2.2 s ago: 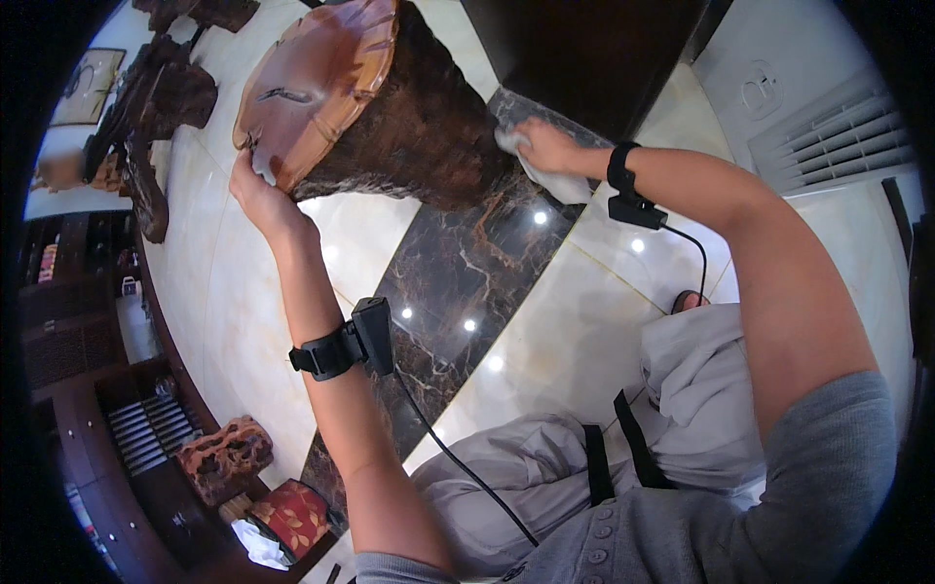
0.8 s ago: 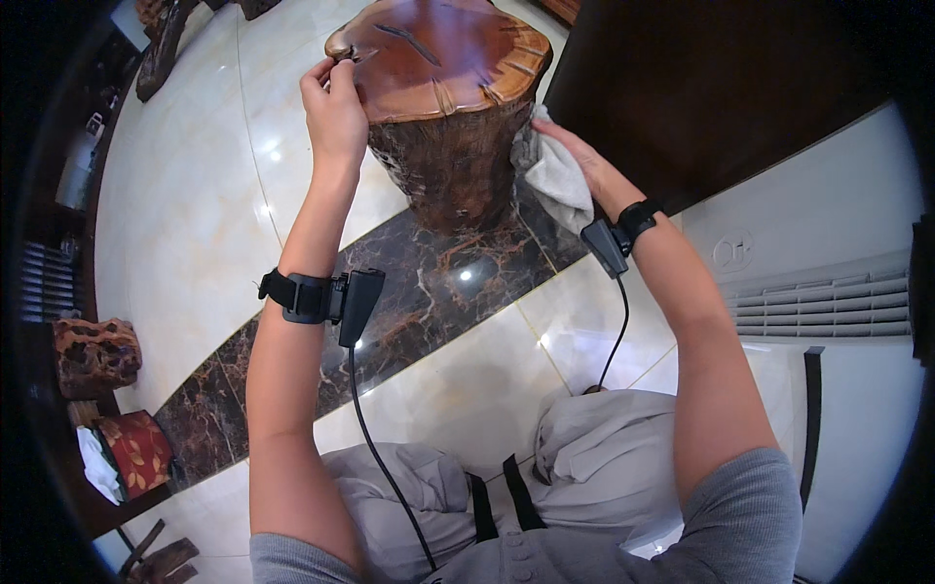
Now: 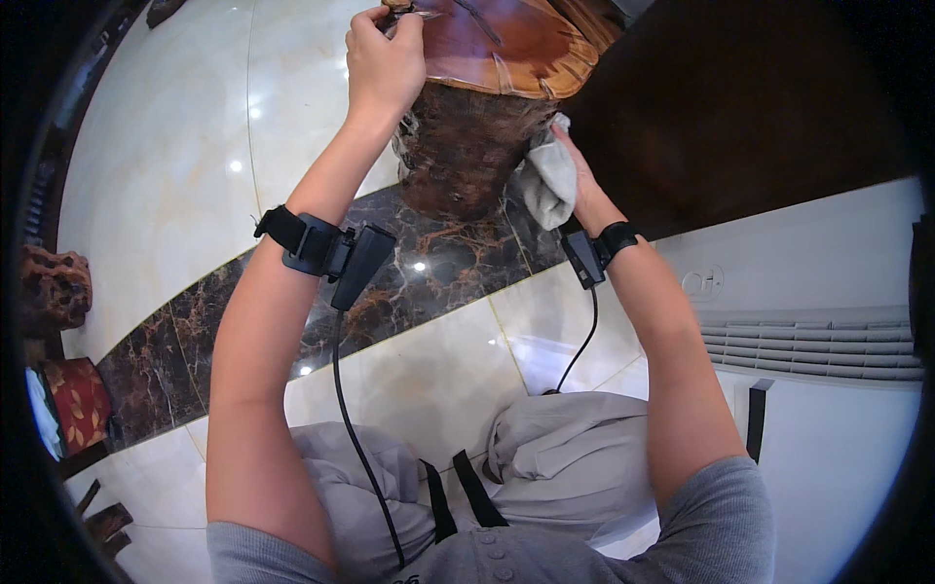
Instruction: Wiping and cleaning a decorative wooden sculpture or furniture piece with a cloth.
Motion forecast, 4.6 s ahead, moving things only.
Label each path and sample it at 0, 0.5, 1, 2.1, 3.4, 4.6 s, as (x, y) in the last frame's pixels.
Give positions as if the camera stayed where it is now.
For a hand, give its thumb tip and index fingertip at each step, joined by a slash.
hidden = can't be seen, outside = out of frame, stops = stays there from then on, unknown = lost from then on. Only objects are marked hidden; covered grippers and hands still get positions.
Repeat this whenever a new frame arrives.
light grey cleaning cloth: (548, 175) (510, 188) (546, 142) (439, 190) (390, 31) (402, 107)
left hand: (403, 13)/(380, 7) (403, 13)/(390, 13) (427, 12)/(396, 14) (366, 32)/(356, 31) (390, 50)/(377, 19) (385, 129)/(389, 89)
right hand: (554, 122)/(540, 128) (527, 151)/(505, 155) (575, 112)/(591, 93) (460, 209)/(433, 189) (593, 45)/(590, 12) (596, 45)/(572, 25)

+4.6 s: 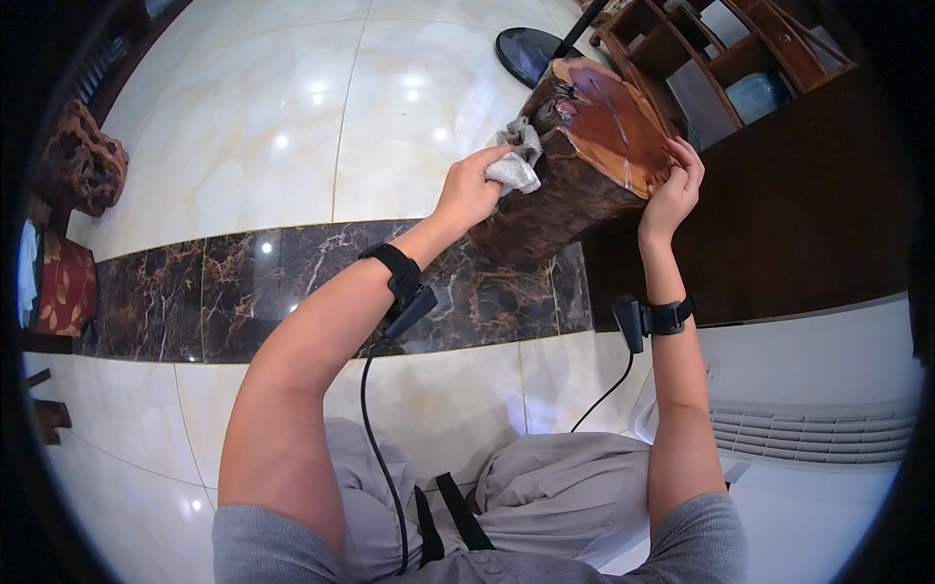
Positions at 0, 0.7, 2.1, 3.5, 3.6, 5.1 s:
light grey cleaning cloth: (516, 156) (515, 127) (571, 185) (509, 98) (503, 100) (479, 229)
left hand: (496, 169)/(510, 137) (526, 128)/(506, 115) (560, 208)/(559, 169) (509, 106)/(507, 101) (506, 109)/(505, 108) (484, 208)/(484, 216)

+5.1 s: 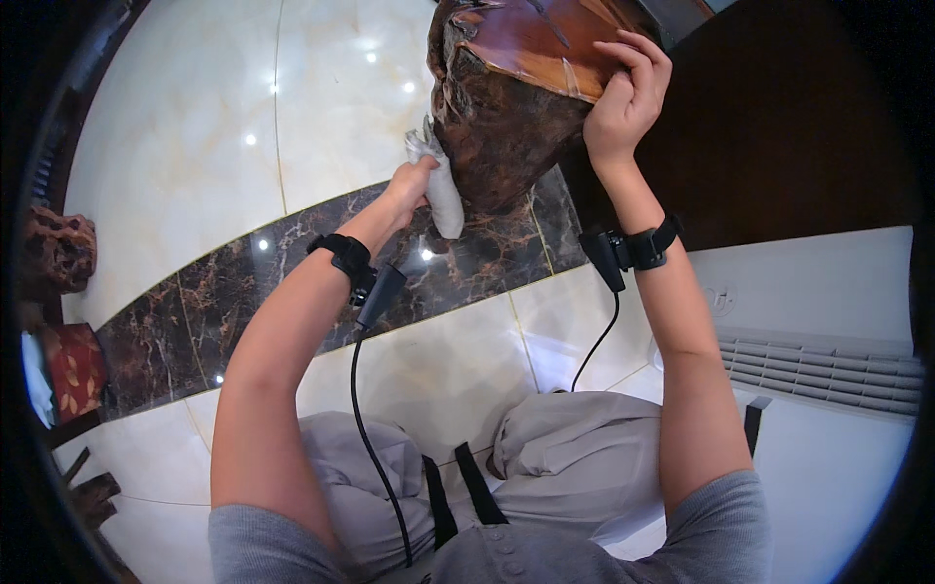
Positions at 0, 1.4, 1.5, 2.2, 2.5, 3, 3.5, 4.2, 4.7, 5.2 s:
light grey cleaning cloth: (438, 181) (636, 92) (690, 66) (679, 80) (600, 111) (549, 161) (606, 105) (532, 182) (515, 191) (619, 128)
left hand: (437, 157)/(443, 165) (615, 62)/(602, 12) outside outside outside outside (453, 2)/outside (470, 1)/outside (482, 10)/outside (482, 7)/outside
right hand: (626, 69)/(605, 46) (635, 117)/(621, 66) (673, 88)/(693, 55) (668, 90)/(693, 89) (605, 105)/(619, 100) (560, 144)/(552, 145) (611, 97)/(606, 91) (530, 177)/(523, 176) (518, 181)/(514, 178) (634, 112)/(624, 104)

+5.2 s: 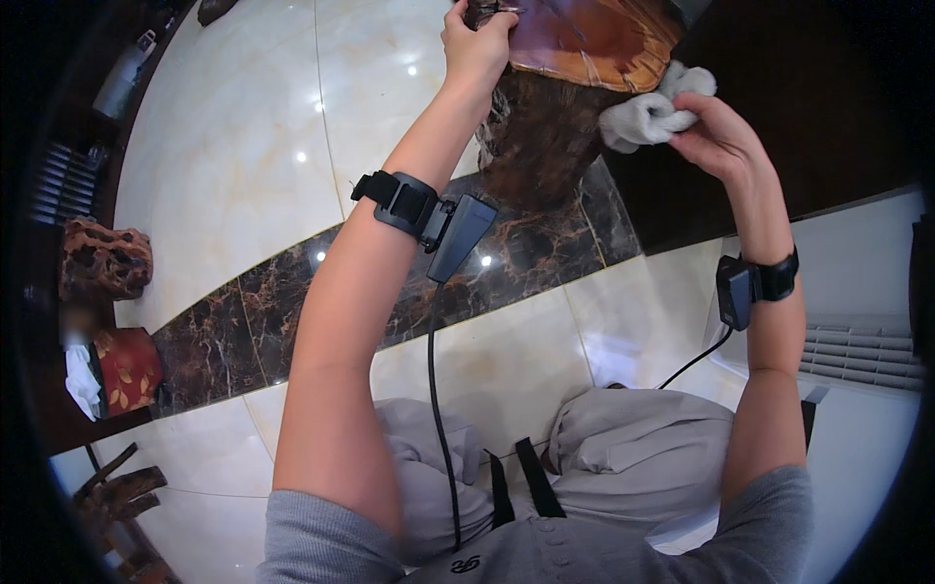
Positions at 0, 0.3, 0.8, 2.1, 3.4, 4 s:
light grey cleaning cloth: (652, 114) (670, 21) (525, 15) (546, 52) (614, 123) (606, 51)
left hand: (505, 13)/(472, 1) (505, 14)/(461, 7) (427, 4)/(464, 6) (447, 10)/(476, 12) (469, 21)/(450, 8) (477, 30)/outside
right hand: (663, 97)/(653, 90) (694, 71)/(684, 15) (570, 37)/(525, 1) (547, 104)/(521, 53) (626, 126)/(617, 118) (617, 78)/(603, 43)

